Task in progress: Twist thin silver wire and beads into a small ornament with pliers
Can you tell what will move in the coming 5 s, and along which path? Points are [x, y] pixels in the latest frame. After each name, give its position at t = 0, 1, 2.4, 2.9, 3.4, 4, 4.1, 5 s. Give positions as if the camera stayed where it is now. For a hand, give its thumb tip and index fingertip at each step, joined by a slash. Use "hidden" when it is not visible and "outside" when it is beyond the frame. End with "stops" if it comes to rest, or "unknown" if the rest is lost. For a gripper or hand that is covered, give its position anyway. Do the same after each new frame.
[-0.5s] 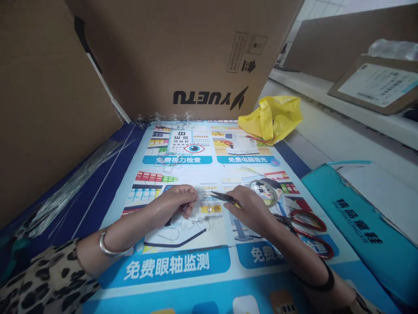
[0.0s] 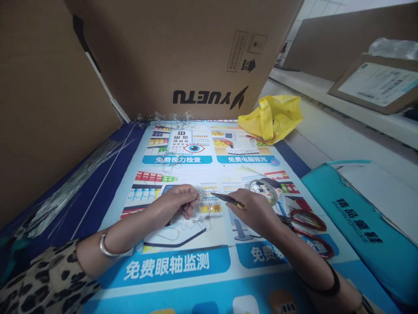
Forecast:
yellow-handled pliers: [232, 201] [233, 202] [224, 206] stops
left hand: [198, 194]/[197, 200] [198, 192]/[194, 197] [201, 201]/[198, 200] [201, 204]/[200, 209] [197, 204]/[198, 207] [200, 203]/[200, 207] [201, 203]/[200, 207] [203, 196]/[200, 203]
right hand: [230, 203]/[229, 201] [231, 204]/[229, 203] [223, 208]/[223, 209] [224, 210]/[223, 209] [223, 210]/[222, 209] [225, 207]/[221, 201] [224, 207]/[220, 203] [222, 208]/[219, 206]

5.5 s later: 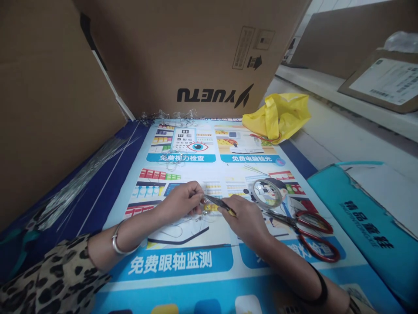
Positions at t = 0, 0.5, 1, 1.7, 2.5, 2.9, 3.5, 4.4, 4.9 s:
right hand: [222, 207]/[221, 206] [222, 209]/[224, 215] [227, 209]/[225, 207] [234, 204]/[228, 199] [224, 210]/[221, 207] [225, 209]/[222, 206] [230, 208]/[227, 203] stops

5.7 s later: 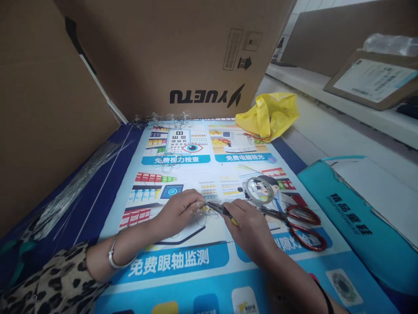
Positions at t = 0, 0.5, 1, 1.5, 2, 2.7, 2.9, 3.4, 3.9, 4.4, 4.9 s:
yellow-handled pliers: [225, 211] [223, 209] [241, 200] [224, 209] [221, 215] stops
beaded silver wire ornament: [204, 211] [205, 213] [203, 219] [206, 220] [204, 226] [203, 227] [203, 227] [207, 225] [208, 224] stops
left hand: [202, 202]/[203, 211] [202, 202]/[201, 214] [203, 199]/[201, 211] [206, 203]/[203, 215] [207, 215]/[201, 224] [209, 215]/[201, 230] [207, 217]/[201, 230] [206, 212]/[202, 225] [206, 213]/[205, 222] [204, 216]/[209, 219] [204, 208]/[205, 221]
right hand: [227, 214]/[222, 207] [229, 210]/[224, 203] [240, 201]/[236, 196] [226, 210]/[220, 206] [223, 214]/[215, 207] [232, 210]/[223, 208] [230, 210]/[223, 205] [232, 209]/[226, 202] [231, 209]/[226, 201] [231, 210]/[225, 206] [222, 217]/[220, 216]

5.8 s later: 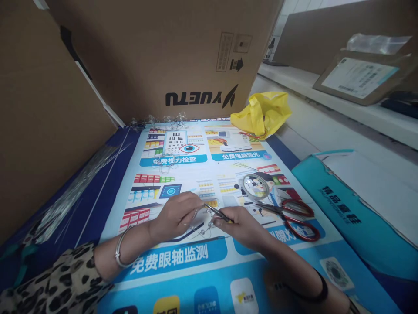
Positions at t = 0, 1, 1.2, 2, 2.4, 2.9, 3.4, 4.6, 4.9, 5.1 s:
yellow-handled pliers: [221, 215] [224, 211] [225, 209] [230, 202] [220, 206] [221, 205] [218, 203] [212, 200] stops
beaded silver wire ornament: [206, 218] [208, 219] [209, 218] [205, 211] [203, 215] [202, 214] [201, 211] stops
left hand: [197, 210]/[206, 207] [205, 204]/[204, 216] [205, 203]/[205, 213] [202, 199]/[201, 214] [200, 202]/[203, 203] [194, 199]/[200, 201] [194, 195]/[196, 199] stops
right hand: [214, 219]/[225, 229] [221, 213]/[225, 218] [222, 211]/[227, 218] [234, 202]/[228, 195] [228, 208]/[222, 203] [228, 205]/[223, 201] [223, 202]/[220, 200] [220, 200]/[217, 198] stops

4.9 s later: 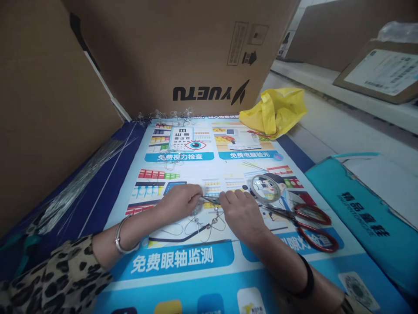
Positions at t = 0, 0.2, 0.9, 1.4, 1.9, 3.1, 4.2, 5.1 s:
yellow-handled pliers: [218, 201] [218, 201] [219, 201] [235, 205] [222, 200] [217, 195] [212, 202] [211, 200]
beaded silver wire ornament: [204, 210] [204, 210] [206, 213] [210, 214] [213, 213] [213, 216] [205, 219] [201, 221]
left hand: [198, 195]/[201, 200] [198, 195]/[201, 199] [197, 196]/[200, 200] [200, 197]/[203, 201] [204, 203]/[205, 208] [202, 209]/[204, 208] [201, 210]/[205, 211] [198, 211]/[203, 212]
right hand: [227, 201]/[223, 197] [227, 200]/[223, 196] [226, 198]/[222, 195] [232, 210]/[239, 211] [223, 205]/[226, 209] [216, 198]/[217, 206] [209, 212]/[208, 203] [210, 213]/[209, 204]

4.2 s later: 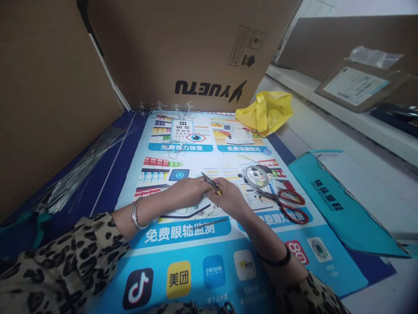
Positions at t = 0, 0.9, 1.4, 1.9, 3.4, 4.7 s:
yellow-handled pliers: [214, 186] [212, 185] [212, 184] [217, 182] [219, 183] [219, 178]
beaded silver wire ornament: [208, 200] [204, 202] [202, 203] [204, 194] [206, 190] [208, 184]
left hand: [204, 192]/[207, 193] [202, 193]/[206, 194] [201, 194]/[202, 196] [203, 190]/[203, 194] [201, 184]/[204, 185] [211, 177]/[206, 176]
right hand: [211, 193]/[210, 187] [212, 195]/[210, 188] [213, 194]/[209, 185] [215, 191]/[212, 183] [216, 189]/[211, 182] [214, 183]/[215, 184]

